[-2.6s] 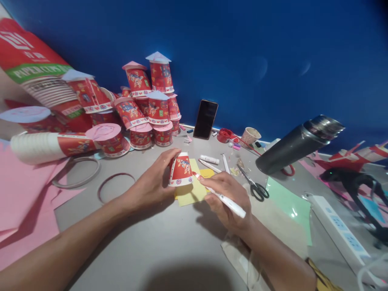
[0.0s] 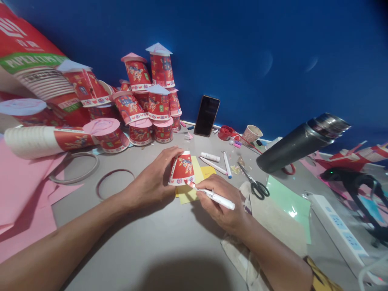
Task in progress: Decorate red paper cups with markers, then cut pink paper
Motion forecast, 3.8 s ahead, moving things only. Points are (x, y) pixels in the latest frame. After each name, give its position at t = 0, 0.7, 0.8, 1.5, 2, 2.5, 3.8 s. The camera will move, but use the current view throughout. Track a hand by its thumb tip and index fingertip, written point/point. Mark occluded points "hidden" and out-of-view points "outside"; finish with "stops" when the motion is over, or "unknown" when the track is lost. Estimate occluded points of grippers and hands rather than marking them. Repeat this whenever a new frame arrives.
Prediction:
white marker with red tip: (212, 195) (215, 192) (213, 194) (214, 196) (223, 192) (214, 189) (214, 197)
right hand: (199, 191)/(195, 194) (202, 188)/(198, 190) (202, 189)/(197, 191) (201, 192)/(196, 192) (208, 185)/(202, 183) (204, 183)/(200, 182) (200, 192)/(195, 195)

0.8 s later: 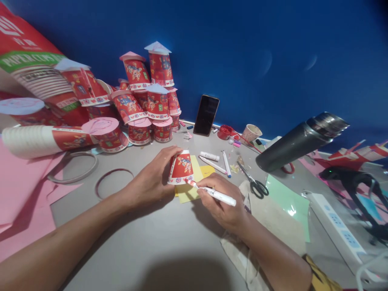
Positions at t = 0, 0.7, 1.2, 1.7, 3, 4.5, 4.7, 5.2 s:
white marker with red tip: (213, 193) (214, 195) (223, 191) (213, 188) (214, 196) (215, 196) stops
right hand: (201, 188)/(197, 190) (200, 191)/(195, 191) (207, 184)/(202, 182) (203, 182)/(199, 181) (199, 191)/(195, 194) stops

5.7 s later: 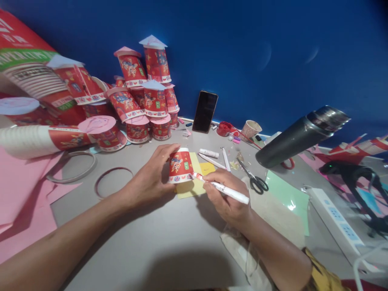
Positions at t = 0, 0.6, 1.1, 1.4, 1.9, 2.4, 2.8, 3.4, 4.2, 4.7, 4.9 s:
white marker with red tip: (223, 188) (209, 188) (223, 193) (218, 194) (218, 191) (216, 190) (216, 190) (219, 191) stops
left hand: (181, 180)/(182, 148) (185, 190)/(182, 152) (186, 186)/(181, 152) (188, 185)/(181, 152) (188, 185)/(181, 152) (189, 186)/(181, 152) (188, 185)/(182, 152) (188, 186)/(181, 152) (185, 185)/(182, 152) stops
right hand: (207, 182)/(201, 184) (198, 181)/(193, 178) (205, 186)/(197, 187) (201, 188)/(195, 190) (200, 185)/(196, 190) (201, 185)/(195, 189) (200, 185)/(196, 189) (202, 185)/(197, 188) (206, 184)/(201, 187) stops

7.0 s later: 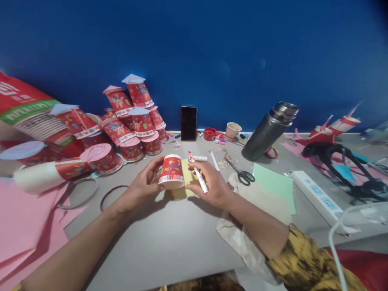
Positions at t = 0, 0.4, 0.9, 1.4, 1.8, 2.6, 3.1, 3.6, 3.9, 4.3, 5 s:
red patterned paper cup: (172, 172) (174, 175) (180, 172) (182, 172) (179, 180) (156, 162) (154, 161) (156, 159) (154, 159) (158, 162) (158, 164)
white marker with red tip: (198, 173) (197, 167) (198, 165) (197, 166) (193, 172) (196, 166) (195, 171) (193, 173) (197, 169) (222, 147) (225, 143)
left hand: (171, 185)/(169, 159) (169, 192)/(174, 161) (172, 190)/(177, 163) (175, 189)/(173, 158) (179, 197)/(179, 163) (152, 167)/(160, 160) (142, 162)/(166, 165) (144, 160)/(164, 162) (145, 159)/(162, 161) (155, 166)/(163, 158) (156, 166)/(160, 158)
right hand: (186, 187)/(187, 168) (183, 194)/(188, 160) (183, 193)/(190, 155) (186, 189)/(186, 158) (184, 196)/(180, 165) (194, 177)/(189, 167) (192, 182)/(187, 172) (192, 184)/(187, 175) (196, 177)/(191, 169) (222, 152)/(222, 136) (226, 147)/(227, 147)

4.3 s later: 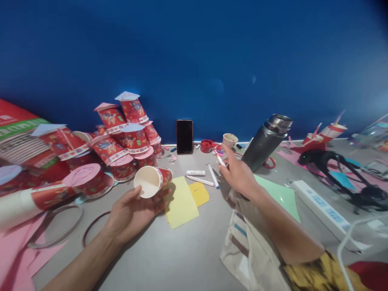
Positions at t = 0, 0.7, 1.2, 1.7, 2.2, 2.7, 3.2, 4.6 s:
red patterned paper cup: (152, 181) (153, 182) (154, 184) (167, 184) (170, 187) (182, 200) (188, 211) (191, 213)
left hand: (149, 186)/(158, 175) (150, 186)/(155, 175) (150, 188)/(154, 178) (168, 199)/(156, 174) (165, 200)/(158, 176) (174, 209)/(174, 185) (181, 224)/(185, 191) (187, 236)/(183, 190)
right hand: (220, 166)/(219, 149) (224, 158)/(224, 158) (221, 159)/(225, 156) (220, 155)/(221, 155) (192, 200)/(195, 206) (190, 199)/(188, 179) (194, 191)/(187, 189) (197, 197)/(191, 200)

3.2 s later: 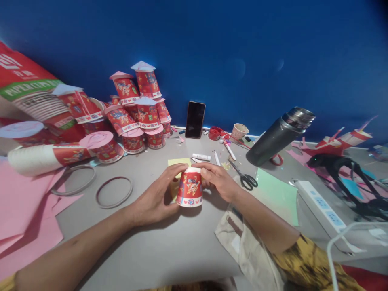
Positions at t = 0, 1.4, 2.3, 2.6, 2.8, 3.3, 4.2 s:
red patterned paper cup: (190, 188) (193, 189) (171, 174) (170, 174) (170, 174) (173, 174) (175, 176)
white marker with blue end: (217, 158) (217, 158) (217, 158) (218, 157) (218, 156) (224, 147) (196, 160)
left hand: (182, 197)/(190, 168) (187, 209)/(188, 167) (166, 186)/(170, 159) (174, 187)/(169, 157) (176, 188)/(172, 156) (179, 190)/(175, 156) (180, 191)/(180, 159)
right hand: (199, 169)/(191, 168) (202, 175)/(194, 178) (220, 158)/(219, 161) (215, 164)/(217, 159) (220, 163)/(217, 155) (214, 158)/(212, 156) (189, 167)/(185, 168)

